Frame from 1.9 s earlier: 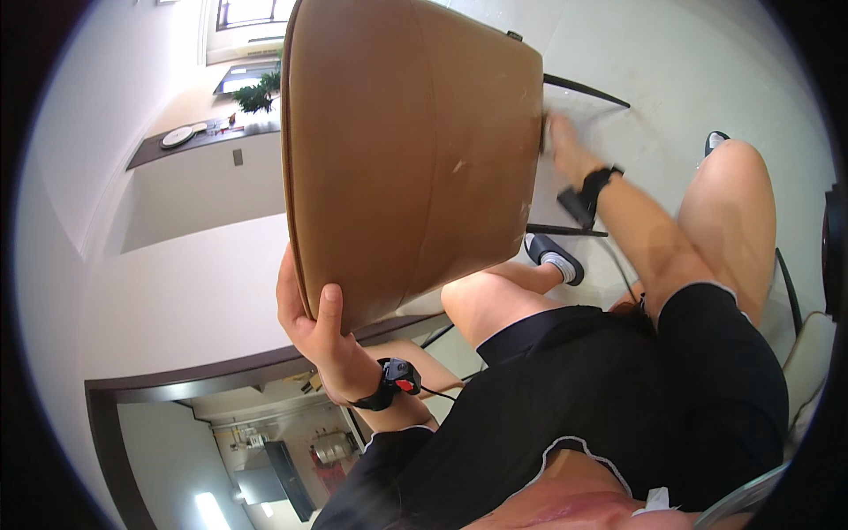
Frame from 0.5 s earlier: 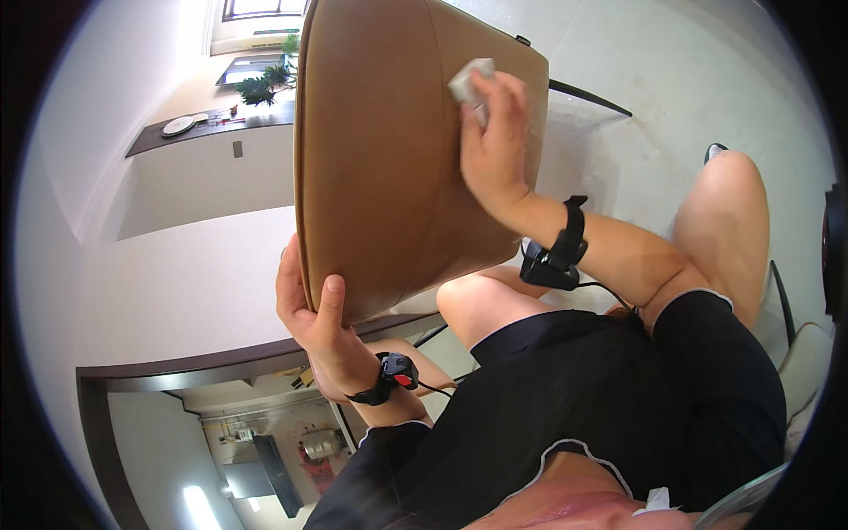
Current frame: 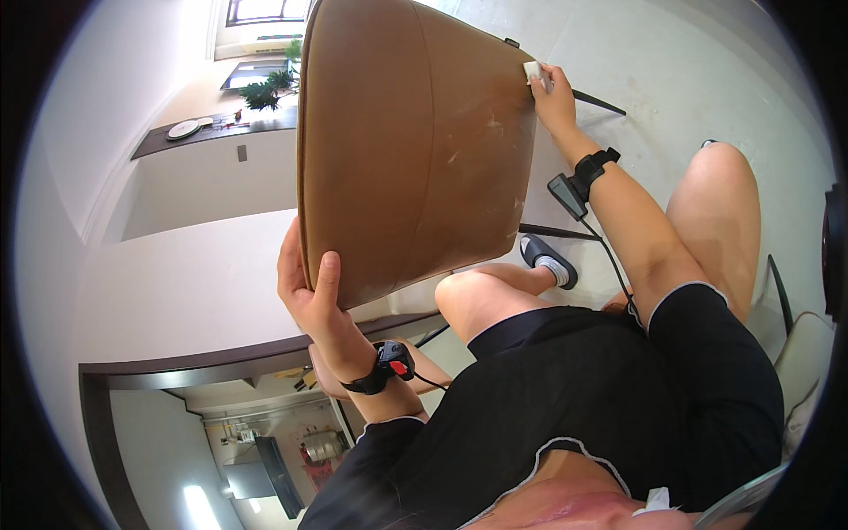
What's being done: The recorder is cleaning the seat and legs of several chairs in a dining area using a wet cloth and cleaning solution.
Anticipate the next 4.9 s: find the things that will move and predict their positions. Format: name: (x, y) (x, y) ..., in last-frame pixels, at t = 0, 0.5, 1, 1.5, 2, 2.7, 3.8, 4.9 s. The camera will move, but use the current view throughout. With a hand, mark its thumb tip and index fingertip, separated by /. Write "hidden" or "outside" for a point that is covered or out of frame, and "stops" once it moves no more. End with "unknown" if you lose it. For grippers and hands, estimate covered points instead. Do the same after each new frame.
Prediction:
cream chair with brown back: (413, 148) (415, 152) (409, 176) (408, 159) (409, 153) (411, 145) (412, 161) (396, 189)
white sponge block: (535, 74) (538, 70) (406, 127) (508, 92) (458, 44) (418, 33) (447, 133) (435, 113)
left hand: (329, 245)/(307, 210) (327, 244)/(306, 213) (320, 255)/(301, 226) (316, 251)/(300, 222) (321, 250)/(301, 225) (330, 256)/(308, 226) (326, 245)/(309, 217) (301, 251)/(286, 227)
right hand: (532, 72)/(540, 58) (539, 67)/(547, 63) (407, 155)/(410, 114) (507, 103)/(505, 82) (455, 56)/(470, 39) (429, 55)/(427, 18) (444, 161)/(450, 122) (438, 135)/(438, 97)

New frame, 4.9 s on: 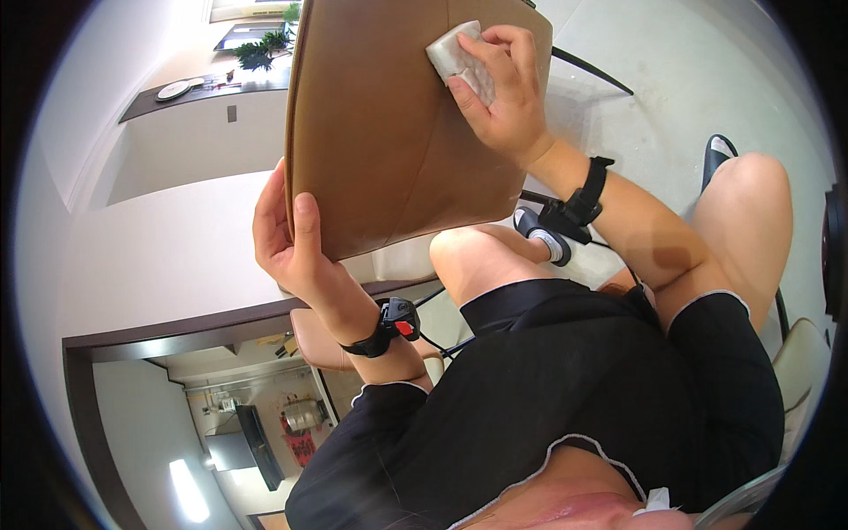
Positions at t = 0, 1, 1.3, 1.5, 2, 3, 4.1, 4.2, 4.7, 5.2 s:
cream chair with brown back: (411, 126) (412, 128) (411, 126) (408, 119) (380, 135) (357, 138) hidden hidden (349, 135) (362, 105)
white sponge block: (457, 56) (480, 135) (527, 139) (573, 121) (391, 54) (403, 175) (516, 166) (549, 181) (532, 133) (544, 115)
left hand: (298, 187)/(282, 163) (285, 205)/(270, 174) (268, 210)/(264, 176) (289, 222)/(280, 178) (295, 218)/(289, 174) (286, 213)/(309, 137) unknown
right hand: (457, 80)/(464, 39) (485, 153)/(479, 136) (547, 149)/(527, 142) (582, 123)/(574, 103) (410, 59)/(396, 10) (434, 203)/(396, 193) (517, 177)/(529, 151) (549, 181)/(558, 171) (521, 149)/(538, 133) (537, 122)/(547, 118)

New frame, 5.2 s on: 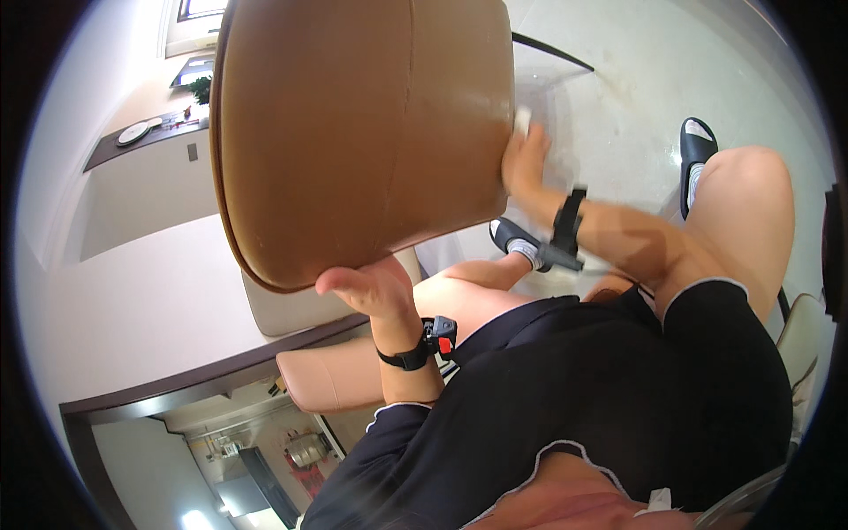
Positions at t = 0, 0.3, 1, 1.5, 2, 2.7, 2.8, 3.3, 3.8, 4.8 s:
cream chair with brown back: (364, 130) (366, 118) (421, 111) (389, 141) (411, 170) (472, 177) (466, 177) (468, 178) (460, 164) (435, 218)
white sponge block: (522, 123) (514, 80) outside outside outside (750, 459) (742, 452) (734, 458) stops
left hand: (313, 287)/(298, 206) (330, 285)/(308, 212) (420, 283)/(412, 227) (460, 200)/(380, 134) (466, 176)/(396, 139) (448, 191)/(390, 155) (446, 194)/(389, 157) (445, 196)/(393, 159) (477, 182)/(412, 144) (508, 210)/(407, 172)
right hand: (517, 131)/(525, 125) (520, 112)/(524, 116) outside outside unknown

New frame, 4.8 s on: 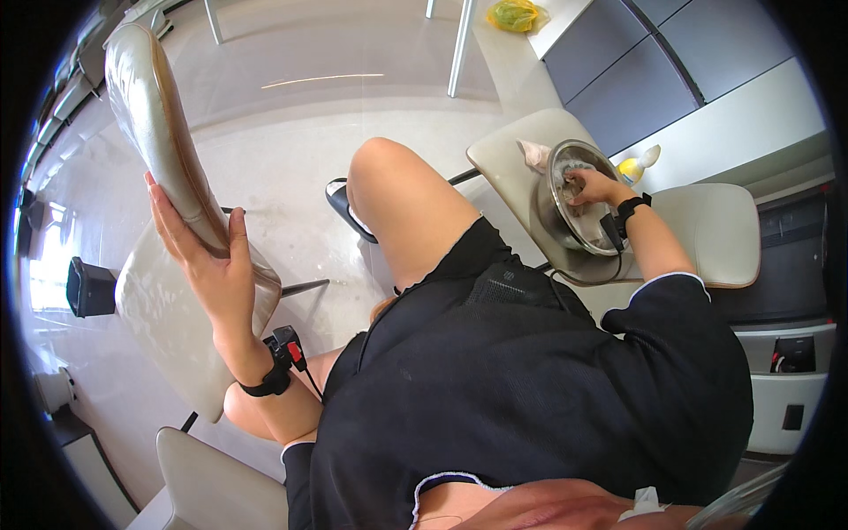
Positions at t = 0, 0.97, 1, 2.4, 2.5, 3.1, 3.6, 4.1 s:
cream chair with brown back: (186, 245) (186, 229) (187, 224) (189, 226) stops
white sponge block: (575, 189) (581, 231) stops
beige cleaning cloth: (534, 154) (551, 144) (562, 138) (584, 205) (586, 197) (596, 190) (584, 200) (588, 203)
left hand: (235, 207)/(156, 177) (223, 223)/(141, 223) (223, 222)/(141, 220) unknown
right hand: (573, 204)/(566, 170) (561, 132)/(563, 129) (570, 128)/(572, 126) (588, 204)/(588, 190) (601, 189)/(604, 190) (612, 183)/(615, 189) (582, 211)/(589, 203) (589, 213)/(599, 199)

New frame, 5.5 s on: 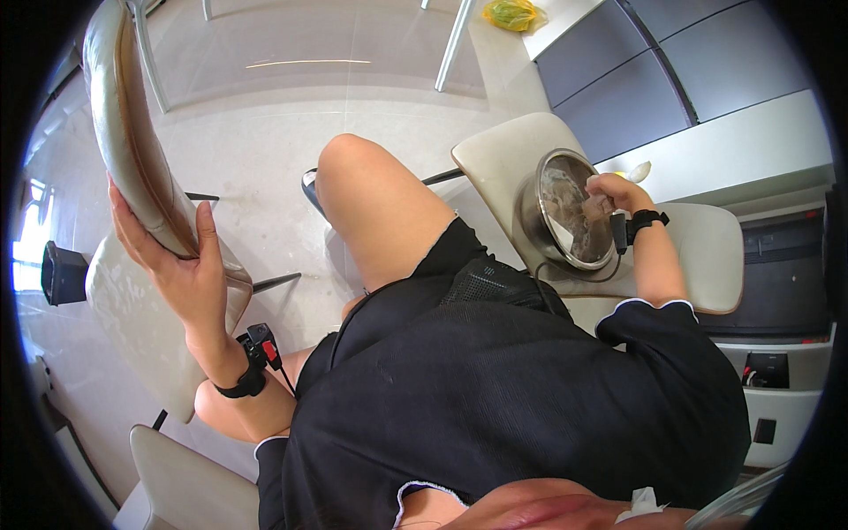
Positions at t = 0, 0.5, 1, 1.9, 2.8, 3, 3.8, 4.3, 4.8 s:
cream chair with brown back: hidden (159, 219) hidden hidden (161, 229) (161, 229) (161, 229) (173, 208) (153, 222)
beige cleaning cloth: (598, 204) (603, 168) (604, 187) (604, 183) (225, 6) (98, 323) (128, 356) (215, 311) (201, 286)
right hand: (589, 182)/(591, 187) (596, 173)/(597, 166) (585, 169)/(596, 177) (598, 159)/(598, 182) (193, 49)/(161, 23) (113, 342)/(84, 328) (117, 273)/(112, 270) (206, 239)/(199, 237) (179, 260)/(168, 251)

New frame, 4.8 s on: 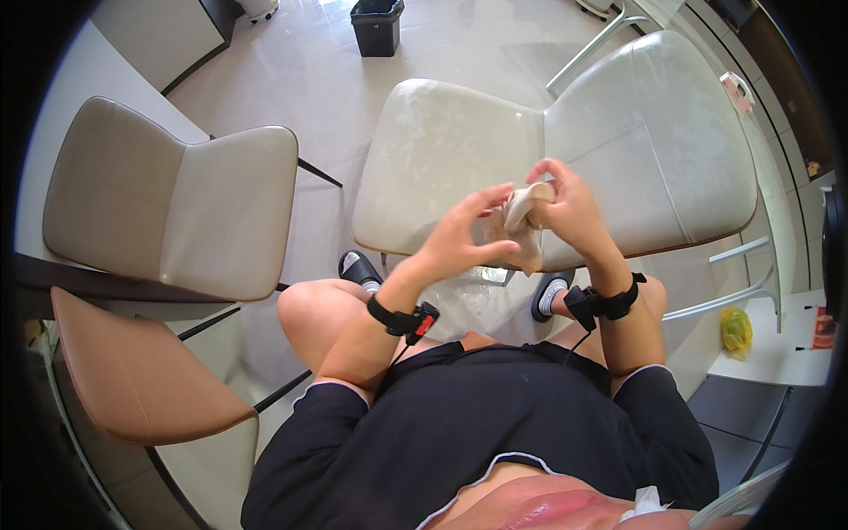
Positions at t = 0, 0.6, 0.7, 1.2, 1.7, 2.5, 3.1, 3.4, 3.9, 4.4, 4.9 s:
cream chair with brown back: (546, 152) (546, 152) (546, 152) (546, 152) (546, 152) (607, 174) (598, 174) (589, 108) (581, 83) (577, 84) (586, 87)
beige cleaning cloth: (522, 223) (485, 213) (483, 211) (487, 204) (448, 193) (467, 119) (494, 148) (505, 152) (511, 46) outside (503, 96)
left hand: (506, 227)/(506, 193) (449, 160)/(454, 152) (448, 157)/(451, 152) (484, 193)/(484, 194) (472, 184)/(474, 168) (462, 157)/(457, 143) (528, 166)/(532, 141) (538, 188)/(548, 160) outside/(488, 7) unknown
right hand: (535, 195)/(534, 179) (527, 166)/(527, 180) (524, 163)/(525, 176) (499, 168)/(507, 171) (497, 238)/(486, 214) (737, 260)/(738, 209) (747, 257)/(746, 214) (753, 110)/(737, 67) (732, 68)/(720, 48) (726, 75)/(715, 56) (729, 89)/(719, 73)

